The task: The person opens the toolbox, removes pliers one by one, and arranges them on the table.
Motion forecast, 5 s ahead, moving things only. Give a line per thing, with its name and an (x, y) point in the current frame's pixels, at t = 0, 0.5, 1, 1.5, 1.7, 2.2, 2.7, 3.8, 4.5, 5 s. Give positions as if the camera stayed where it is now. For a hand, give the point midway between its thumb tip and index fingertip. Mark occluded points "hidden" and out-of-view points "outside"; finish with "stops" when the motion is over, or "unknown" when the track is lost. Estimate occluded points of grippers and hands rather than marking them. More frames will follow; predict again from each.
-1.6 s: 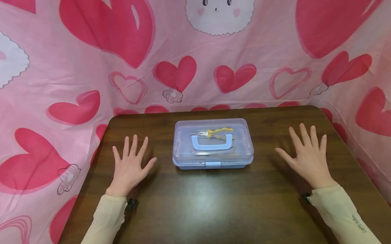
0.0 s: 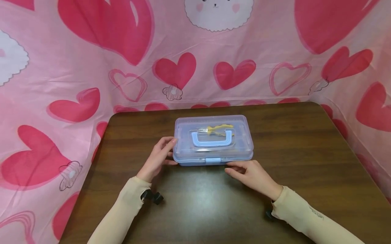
right hand: (227, 171) (221, 167) (220, 164) (217, 165) (217, 164) (217, 166) (218, 166) (221, 173) (219, 172) (231, 172)

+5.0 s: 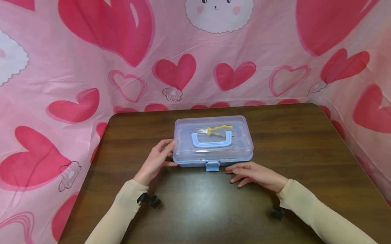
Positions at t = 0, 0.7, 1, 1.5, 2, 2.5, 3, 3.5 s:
left hand: (175, 143) (176, 153) (177, 153) (175, 154) (172, 148) (170, 137) (168, 123) (168, 111)
right hand: (231, 172) (253, 152) (249, 149) (251, 151) (254, 146) (256, 135) (255, 120) (254, 114)

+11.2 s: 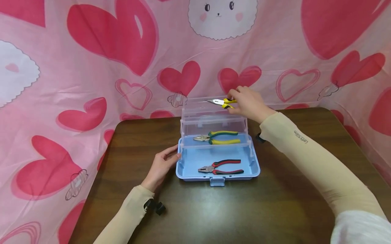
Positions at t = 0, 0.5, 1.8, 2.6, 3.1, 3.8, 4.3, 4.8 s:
yellow and black needle-nose pliers: (229, 103) (242, 111) (292, 140) (323, 144) (335, 150) stops
right hand: (231, 106) (245, 114) (296, 142) (329, 147) (342, 152) (343, 151) (334, 142) (301, 136)

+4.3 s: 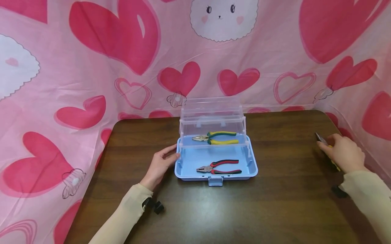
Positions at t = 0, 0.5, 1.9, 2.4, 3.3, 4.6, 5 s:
green and yellow pliers: (214, 138) (214, 138) (214, 138) (214, 138) (214, 138) (218, 136) (221, 136)
right hand: (328, 143) (297, 137) (233, 135) (219, 138) (213, 140) (217, 139) (221, 138)

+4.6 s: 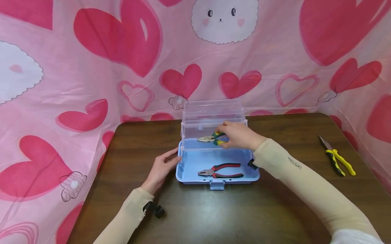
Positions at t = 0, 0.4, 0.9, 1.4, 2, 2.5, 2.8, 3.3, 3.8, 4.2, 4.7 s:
green and yellow pliers: (219, 139) (223, 138) (231, 134) (247, 133) (268, 140) (286, 146) (294, 151) (307, 155) stops
right hand: (219, 141) (223, 141) (233, 137) (249, 136) (269, 142) (289, 151) (299, 155) (313, 158) stops

